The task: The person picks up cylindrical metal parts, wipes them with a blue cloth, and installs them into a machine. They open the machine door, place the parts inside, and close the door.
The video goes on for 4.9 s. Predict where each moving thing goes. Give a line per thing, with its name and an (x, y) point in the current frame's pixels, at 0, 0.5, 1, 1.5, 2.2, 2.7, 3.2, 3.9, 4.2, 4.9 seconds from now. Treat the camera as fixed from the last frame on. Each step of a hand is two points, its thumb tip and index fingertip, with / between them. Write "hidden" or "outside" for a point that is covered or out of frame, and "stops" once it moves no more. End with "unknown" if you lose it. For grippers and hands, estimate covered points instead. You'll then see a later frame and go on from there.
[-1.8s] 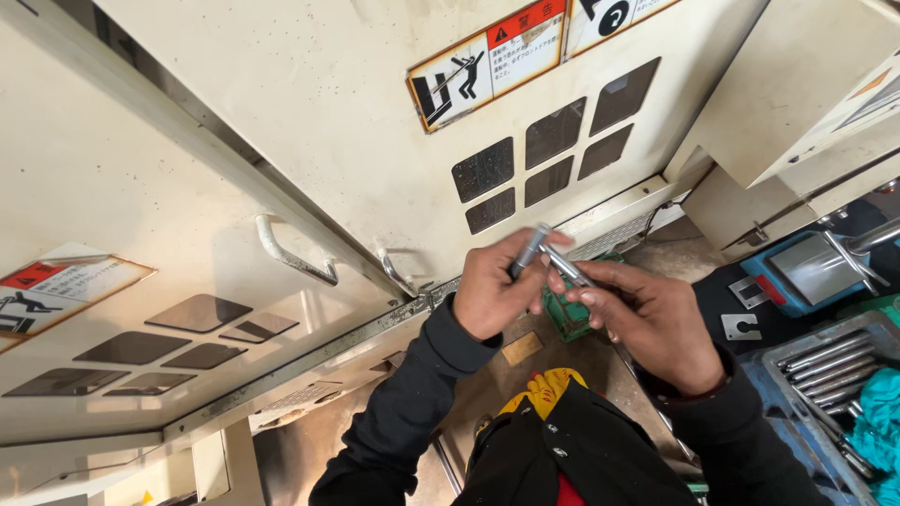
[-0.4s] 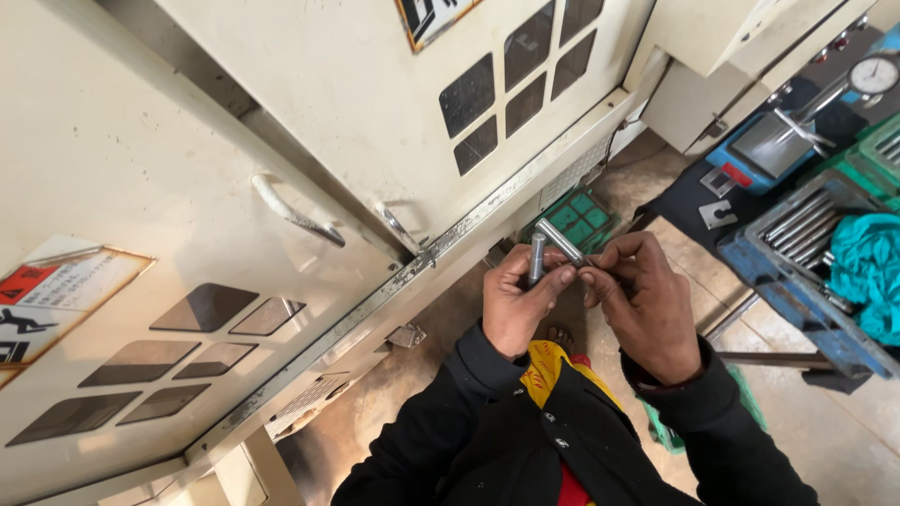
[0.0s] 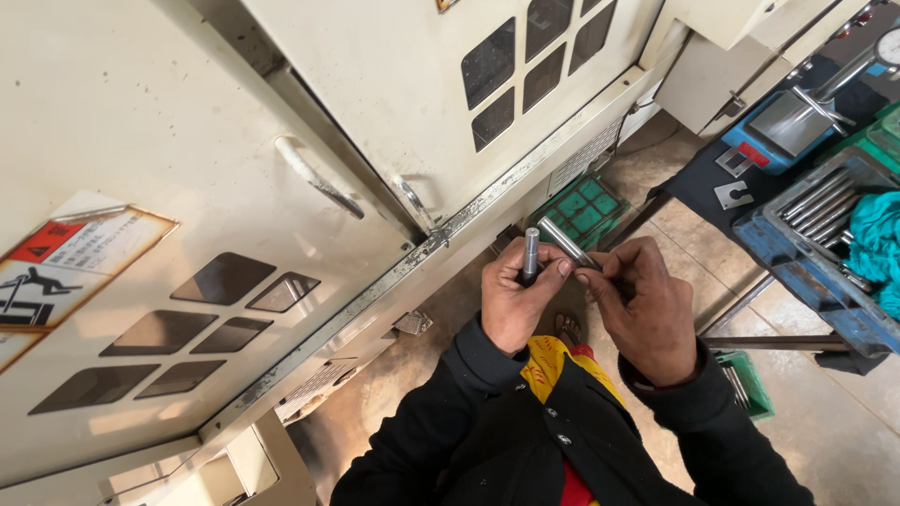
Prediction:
shiny steel rod: (530, 256) (495, 269) (527, 277) (539, 276) (526, 217) (534, 203) stops
shiny steel rod: (570, 246) (563, 256) (544, 253) (656, 250) (753, 248) (781, 174) (783, 181) (785, 181) (791, 178) (799, 171)
left hand: (565, 267)/(564, 261) (499, 238)/(516, 237) (499, 242)/(545, 223) (541, 260)/(551, 231) (529, 224)/(533, 204) (529, 210)/(541, 189) stops
right hand: (584, 274)/(617, 267) (573, 278)/(609, 264) (562, 272)/(567, 247) (612, 302)/(615, 297) (734, 258)/(738, 248) (771, 178)/(777, 173) (761, 187)/(772, 183) (757, 190)/(770, 189) (761, 190)/(774, 187) (770, 182)/(781, 180)

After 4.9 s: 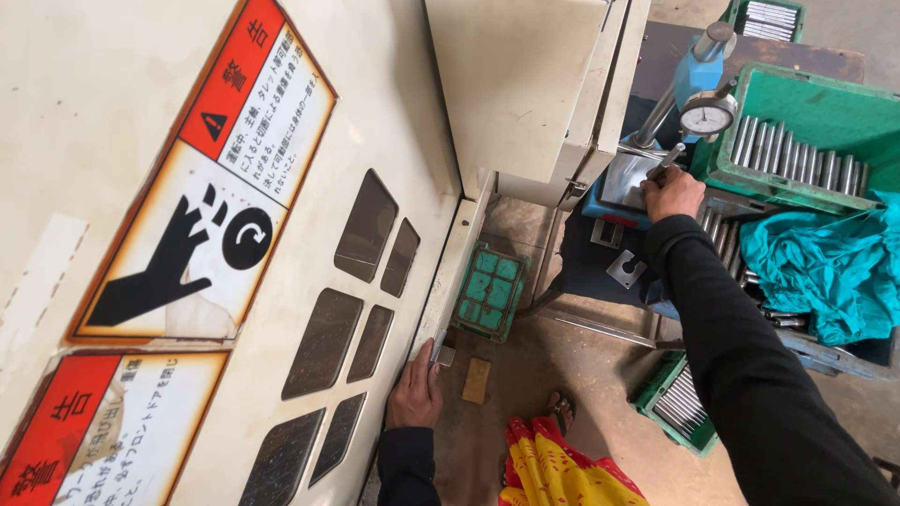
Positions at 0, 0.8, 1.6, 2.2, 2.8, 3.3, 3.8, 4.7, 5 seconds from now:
shiny steel rod: (665, 162) (664, 158) (595, 249) (590, 245) (636, 212) (644, 186) (646, 188) (651, 172) (650, 168)
right hand: (645, 183)/(653, 176) (645, 179)/(652, 172) (607, 250)/(612, 244) (579, 254)/(585, 250) (622, 214)/(625, 211) (629, 197)/(639, 191) (628, 204)/(636, 199) (635, 186)/(642, 180) (636, 182)/(644, 176)

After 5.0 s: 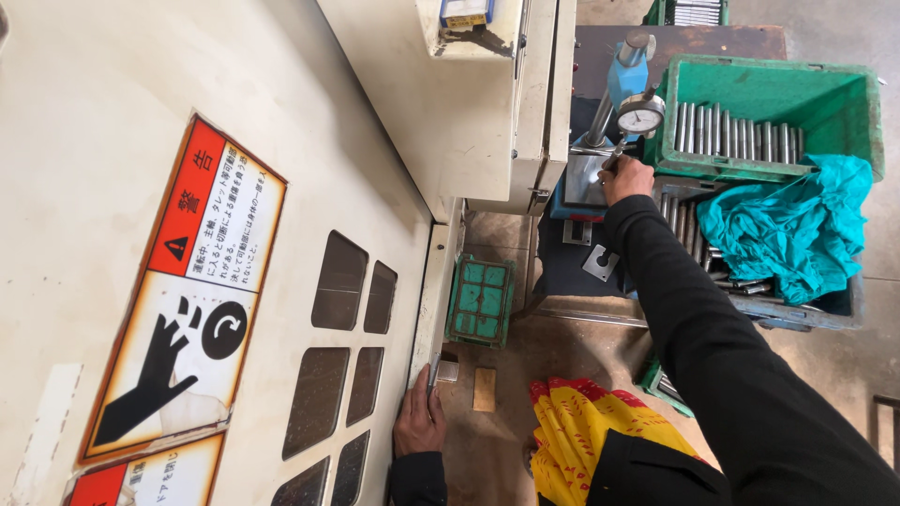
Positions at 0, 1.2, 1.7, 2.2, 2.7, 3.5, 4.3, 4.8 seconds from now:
shiny steel rod: (432, 377) (434, 375) (428, 374) (506, 349) (550, 279) (608, 187) (612, 181) (615, 175)
shiny steel rod: (613, 157) (610, 157) (553, 265) (517, 340) (444, 368) (420, 384) stops
left hand: (433, 389)/(424, 365) (433, 388)/(426, 365) (430, 378)/(421, 364) (507, 332)/(521, 320) (454, 380)/(441, 351) (426, 390)/(412, 366) stops
right hand: (602, 173)/(609, 166) (598, 176)/(612, 162) (552, 270)/(552, 270) (522, 350)/(526, 339) (603, 354)/(607, 347) (602, 196)/(605, 188) stops

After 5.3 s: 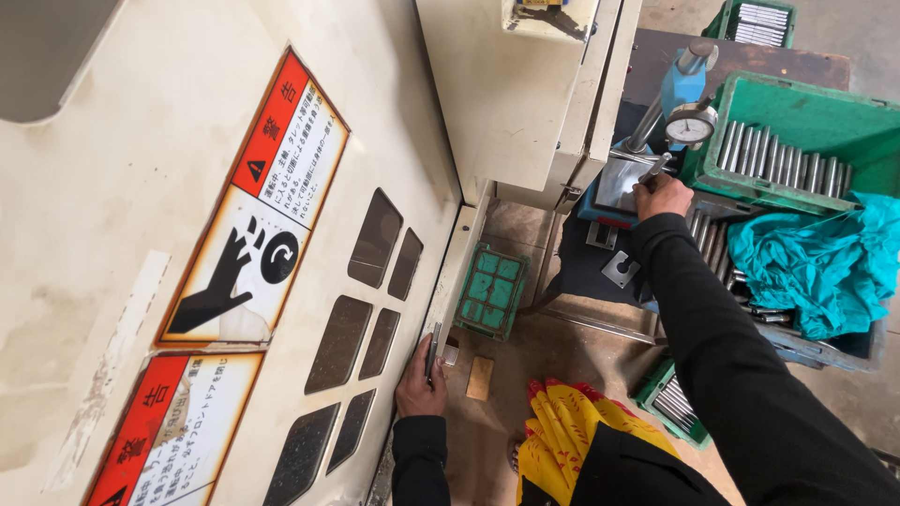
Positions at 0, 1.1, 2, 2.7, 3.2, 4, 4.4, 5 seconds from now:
shiny steel rod: (654, 170) (650, 168) (554, 320) (680, 258) (650, 189) (648, 181) (648, 178) (652, 167)
shiny steel rod: (432, 353) (433, 356) (549, 341) (420, 349) (419, 360) stops
left hand: (436, 359)/(426, 334) (437, 361)/(426, 338) (540, 305)/(552, 296) (426, 358)/(418, 330) (425, 363)/(416, 341) stops
right hand: (637, 186)/(645, 180) (633, 183)/(651, 172) (553, 324)/(556, 320) (689, 272)/(700, 268) (641, 195)/(645, 188) (630, 198)/(641, 194) (633, 193)/(642, 187) (634, 184)/(644, 179)

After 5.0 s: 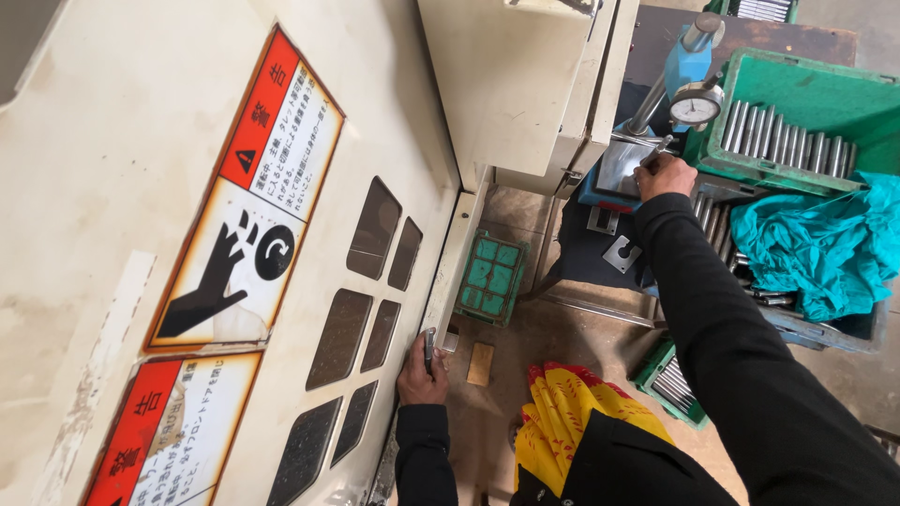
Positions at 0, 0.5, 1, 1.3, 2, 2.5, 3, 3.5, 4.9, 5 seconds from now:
shiny steel rod: (658, 152) (659, 145) (658, 144) (657, 143) (648, 146) (551, 289) (550, 381) (503, 390) (627, 261) (614, 265)
shiny steel rod: (429, 350) (429, 350) (428, 351) (428, 351) (426, 349) (430, 347) (482, 376) (490, 376) (613, 269) (602, 282)
slotted metal gauge plate: (622, 254) (622, 254) (622, 254) (622, 254) (622, 254) (622, 254) (622, 254) (622, 254) (585, 301) (571, 318)
left hand: (433, 351)/(424, 331) (432, 351)/(426, 330) (433, 353)/(426, 332) (433, 353)/(426, 332) (432, 351)/(424, 331) (437, 346)/(427, 327) (470, 351)/(483, 338) (475, 355)/(495, 341) (557, 299)/(554, 287) (535, 311)/(539, 298)
right hand: (639, 169)/(649, 164) (639, 164)/(649, 158) (639, 161)/(648, 156) (638, 162)/(648, 156) (631, 166)/(655, 153) (550, 299)/(553, 292) (548, 389)/(557, 386) (524, 418)/(492, 418) (632, 272)/(619, 269) (622, 278)/(608, 277)

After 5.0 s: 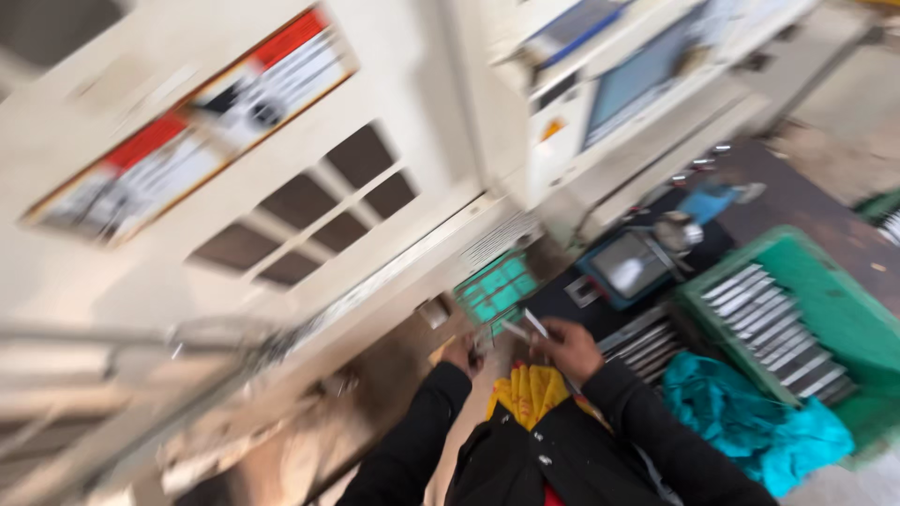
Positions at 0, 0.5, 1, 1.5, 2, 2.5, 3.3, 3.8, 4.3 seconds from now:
shiny steel rod: (537, 326) (399, 358) (316, 436) (315, 428) (336, 404) (354, 411) (372, 414) (371, 421) (361, 421)
shiny steel rod: (519, 332) (375, 374) (303, 451) (308, 442) (340, 438) (347, 439) (356, 428) (347, 439) (357, 428)
slotted metal gauge plate: (481, 344) (362, 396) (315, 445) (315, 451) (311, 453) (323, 449) (355, 442) (335, 460) (349, 441)
left hand: (470, 329)/(481, 322) (379, 348)/(389, 350) (334, 382)/(349, 383) (344, 392)/(355, 391) (345, 401)/(359, 402) (351, 399)/(367, 400) (378, 394)/(386, 396) (361, 399)/(379, 404) (368, 402)/(382, 407)
right hand: (534, 339)/(527, 333) (397, 377)/(393, 372) (313, 462)/(318, 425) (317, 468)/(309, 422) (340, 434)/(344, 428) (353, 444)/(354, 438) (371, 440)/(365, 421) (362, 445)/(370, 436) (354, 441)/(358, 413)

